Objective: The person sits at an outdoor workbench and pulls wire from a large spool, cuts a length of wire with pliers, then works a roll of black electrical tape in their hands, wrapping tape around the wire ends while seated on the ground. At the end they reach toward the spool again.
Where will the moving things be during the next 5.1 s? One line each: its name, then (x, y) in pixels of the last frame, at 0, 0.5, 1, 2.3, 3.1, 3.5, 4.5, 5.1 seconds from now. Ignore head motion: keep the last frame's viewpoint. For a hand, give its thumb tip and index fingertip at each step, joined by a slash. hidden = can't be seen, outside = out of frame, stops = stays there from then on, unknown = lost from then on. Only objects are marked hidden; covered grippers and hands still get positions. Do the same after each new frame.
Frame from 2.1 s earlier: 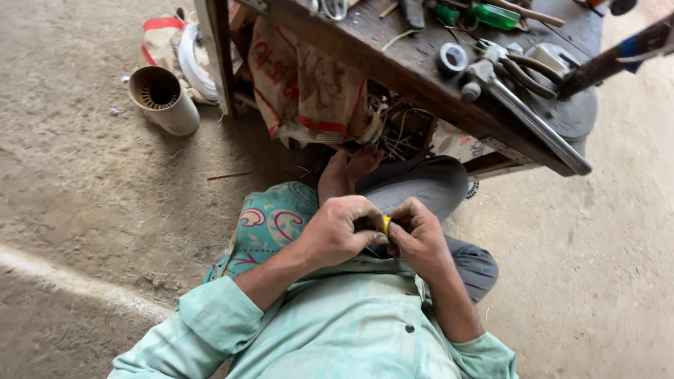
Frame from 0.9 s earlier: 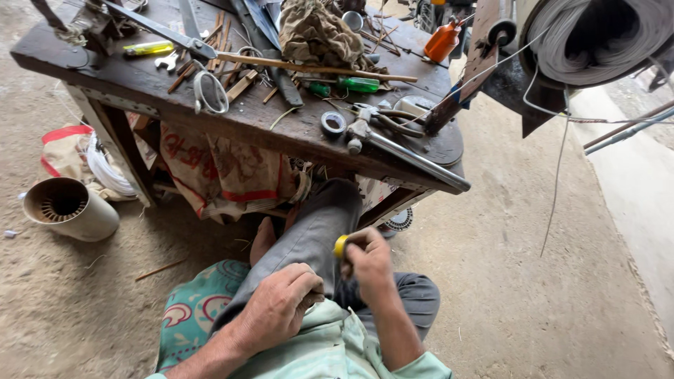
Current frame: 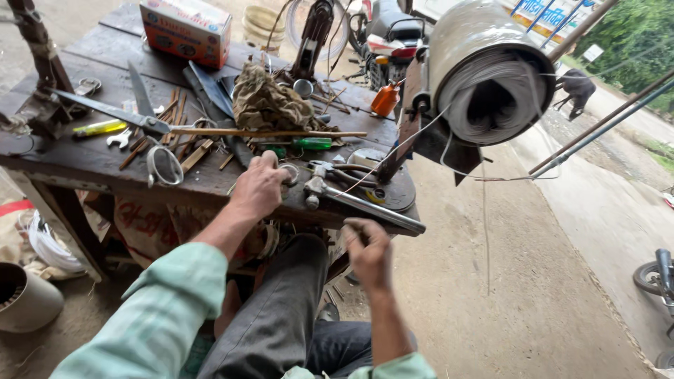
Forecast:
black electrical tape roll: (288, 175) (296, 311) (329, 312) (332, 328) (328, 332) (329, 340) (329, 346) (332, 345)
left hand: (291, 181)/(300, 173) (301, 331)/(300, 323) (323, 345)/(309, 309) (327, 362)/(317, 320) (316, 334)/(318, 308) (317, 337)/(318, 318) (322, 340)/(318, 326) (324, 347)/(329, 325)
right hand: (344, 226)/(344, 219) (299, 312)/(293, 291) (328, 312)/(328, 294) (323, 330)/(335, 307) (325, 327)/(334, 313) (328, 335)/(331, 319) (334, 340)/(331, 321) (339, 338)/(335, 322)

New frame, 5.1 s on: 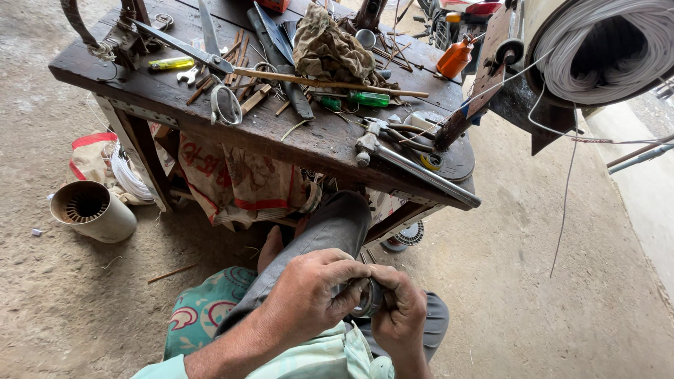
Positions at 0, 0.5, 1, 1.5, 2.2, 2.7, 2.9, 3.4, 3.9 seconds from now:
black electrical tape roll: (365, 297) (364, 303) (370, 299) (364, 309) (380, 304) (363, 321) (348, 280) (351, 290) (351, 293)
left hand: (360, 292)/(368, 272) (361, 290)/(362, 276) (362, 294)/(367, 272) (350, 307)/(356, 290) (356, 281)/(359, 285) (348, 307)/(349, 284) (338, 287)/(335, 253) (342, 307)/(348, 268) (339, 314)/(346, 272)
right hand: (374, 290)/(372, 274) (369, 295)/(374, 283) (373, 291)/(377, 278) (378, 305)/(369, 284) (377, 293)/(383, 277) (355, 311)/(349, 294) (379, 283)/(375, 264) (351, 317)/(361, 302) (349, 324)/(356, 303)

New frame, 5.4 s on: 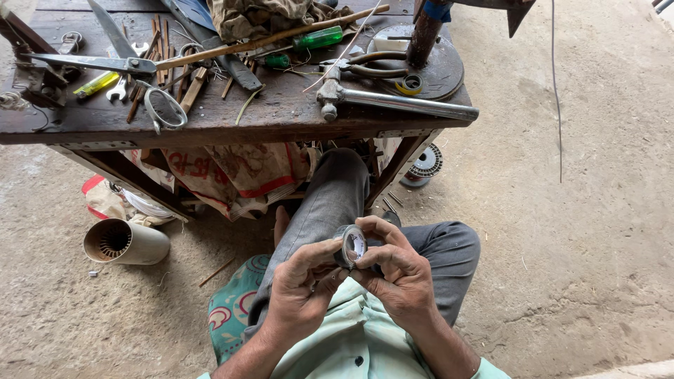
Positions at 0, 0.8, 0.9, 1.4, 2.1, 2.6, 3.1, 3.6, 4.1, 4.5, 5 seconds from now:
black electrical tape roll: (352, 246) (358, 261) (358, 261) (337, 242) (339, 250) (338, 260) (340, 263) stops
left hand: (346, 277)/(343, 245) (347, 285)/(350, 259) (343, 286)/(349, 254) (315, 254)/(319, 222) (321, 246)/(320, 223) (331, 255)/(326, 228) (334, 254)/(330, 230) (336, 254)/(333, 228) stops
right hand: (354, 278)/(360, 265) (353, 297)/(366, 289) (354, 293)/(363, 288) (369, 284)/(369, 285) (351, 281)/(352, 248) (343, 283)/(354, 275) (337, 291)/(340, 272) (341, 291)/(352, 273) (343, 291)/(352, 269) (343, 290)/(352, 276) (343, 289)/(353, 275)

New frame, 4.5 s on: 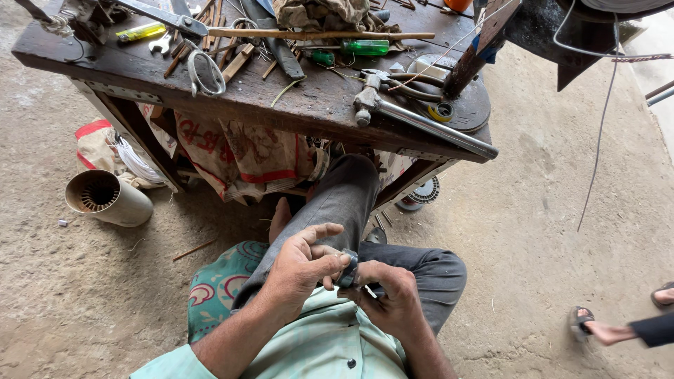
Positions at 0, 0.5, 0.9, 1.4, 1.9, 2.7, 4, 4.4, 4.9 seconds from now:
black electrical tape roll: (348, 267) (350, 268) (351, 269) (348, 256) (353, 249) (360, 245) (359, 287) (365, 269) (361, 264)
left hand: (345, 260)/(341, 231) (346, 260)/(341, 230) (349, 260)/(343, 230) (345, 256)/(336, 221) (354, 269)/(351, 259) (357, 263)/(350, 234) (361, 305)/(364, 241) (353, 286)/(356, 220) (341, 249)/(350, 241)
right hand: (342, 292)/(356, 280) (343, 291)/(357, 279) (345, 293)/(360, 272) (349, 280)/(359, 262) (370, 263)/(367, 251) (368, 266)/(375, 253) (434, 247)/(426, 239) (526, 246)/(545, 243) (369, 293)/(386, 253)

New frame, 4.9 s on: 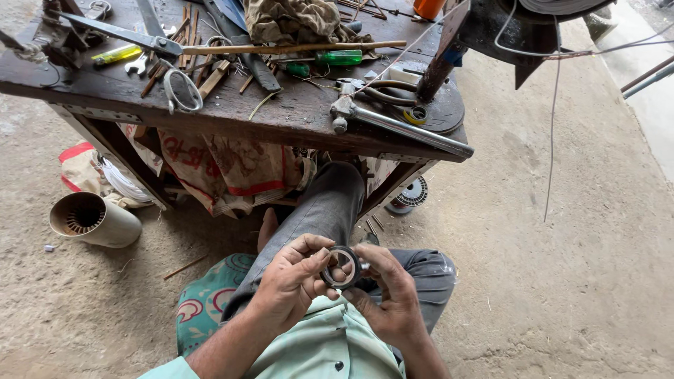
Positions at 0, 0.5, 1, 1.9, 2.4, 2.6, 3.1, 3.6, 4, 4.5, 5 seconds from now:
black electrical tape roll: (340, 267) (326, 268) (336, 268) (338, 281) (341, 281) stops
left hand: (320, 254)/(330, 245) (314, 247)/(319, 240) (333, 260)/(342, 250) (337, 276)/(334, 259) (336, 276)/(337, 271) (335, 273)/(333, 272) (335, 277)/(334, 275) (336, 275)/(335, 271) (335, 272)/(331, 256) (334, 270)/(334, 255) (340, 270)/(345, 262)
right hand: (350, 296)/(364, 255) (498, 267)/(517, 266) (384, 270)/(388, 256) (331, 315)/(335, 294) (332, 307)/(345, 285) (329, 307)/(345, 274) (332, 306)/(345, 294) (334, 302)/(353, 293) (340, 303)/(358, 291) (337, 301)/(355, 287) (339, 302)/(360, 292)

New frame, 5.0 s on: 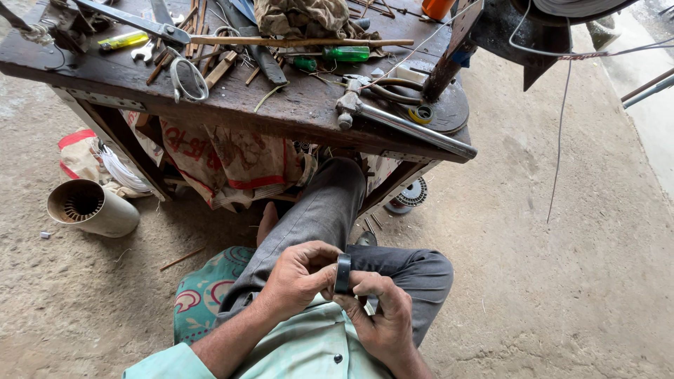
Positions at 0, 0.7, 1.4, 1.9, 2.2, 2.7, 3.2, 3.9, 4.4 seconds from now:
black electrical tape roll: (342, 274) (344, 276) (344, 276) (345, 275) (343, 272) (343, 272) (343, 274) (340, 307) (349, 286)
left hand: (341, 266)/(346, 259) (341, 267)/(347, 251) (342, 269)/(349, 255) (342, 269)/(345, 255) (337, 266)/(340, 251) (339, 265)/(340, 251) (338, 266)/(340, 254) (342, 298)/(351, 299) (345, 278)/(357, 262)
right hand: (339, 298)/(360, 289) (337, 300)/(354, 265) (337, 299)/(350, 278) (337, 299)/(353, 277) (335, 298)/(349, 272) (337, 296)/(350, 271) (336, 298)/(346, 280) (341, 317)/(355, 284) (342, 314)/(369, 280)

